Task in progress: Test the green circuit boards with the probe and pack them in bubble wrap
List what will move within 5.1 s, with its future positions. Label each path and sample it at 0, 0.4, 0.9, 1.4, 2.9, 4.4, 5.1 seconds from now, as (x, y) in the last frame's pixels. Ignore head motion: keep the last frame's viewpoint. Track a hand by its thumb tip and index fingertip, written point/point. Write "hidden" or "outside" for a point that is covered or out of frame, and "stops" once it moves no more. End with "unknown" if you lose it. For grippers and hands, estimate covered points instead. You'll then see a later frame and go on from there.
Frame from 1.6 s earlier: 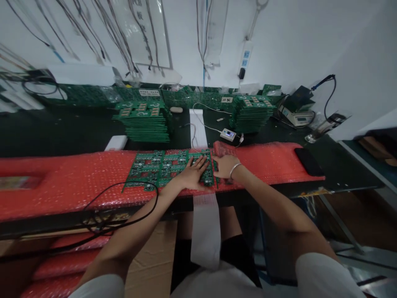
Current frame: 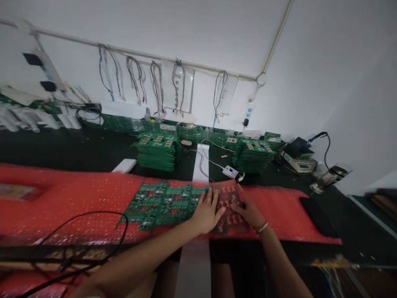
red bubble wrap bundle of circuit boards: (228, 209) (248, 208) (247, 209) (234, 206) (216, 209) (190, 210) (189, 209)
green circuit board: (146, 206) (146, 206) (146, 206) (146, 206) (146, 206) (163, 205) (161, 204)
green circuit board: (176, 206) (176, 206) (176, 206) (176, 206) (189, 205) hidden hidden
green circuit board: (198, 203) (221, 208) (219, 213) (217, 214) hidden hidden hidden
left hand: (223, 207)/(218, 192) (224, 223)/(223, 202) (222, 224)/(219, 203) (215, 218)/(214, 200) (200, 241)/(205, 215) (175, 242)/(172, 210) (175, 238)/(175, 211)
right hand: (231, 203)/(236, 183) (253, 204)/(252, 189) (249, 205)/(248, 189) (227, 207)/(225, 190) (219, 206)/(224, 186) (170, 214)/(178, 199) (192, 202)/(200, 190)

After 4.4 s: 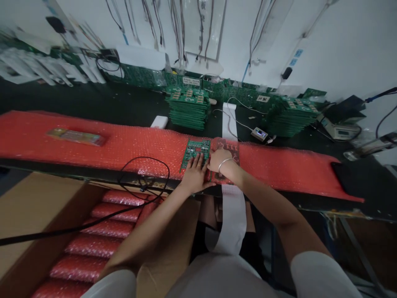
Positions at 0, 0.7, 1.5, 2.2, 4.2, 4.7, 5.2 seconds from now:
red bubble wrap bundle of circuit boards: (225, 161) (224, 160) (238, 153) (214, 153) (214, 146) (214, 143) (209, 167)
green circuit board: (196, 156) (197, 154) (210, 157) (204, 151) hidden hidden hidden
left hand: (213, 182)/(208, 159) (216, 178)/(212, 160) (209, 174)/(208, 160) (200, 167)/(204, 160) unknown
right hand: (209, 162)/(212, 151) (228, 154)/(231, 145) (238, 148)/(238, 138) (203, 151)/(206, 138) (180, 127)/(191, 112) (211, 99)/(205, 97) (227, 168)/(217, 162)

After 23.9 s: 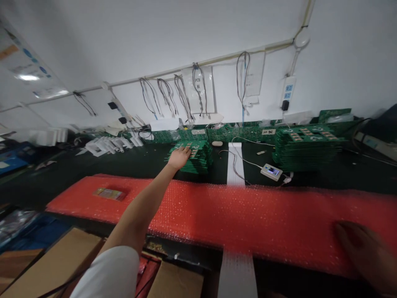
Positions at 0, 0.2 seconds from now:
green circuit board: (188, 149) (185, 135)
left hand: (188, 155)/(192, 153) (183, 146)/(184, 141)

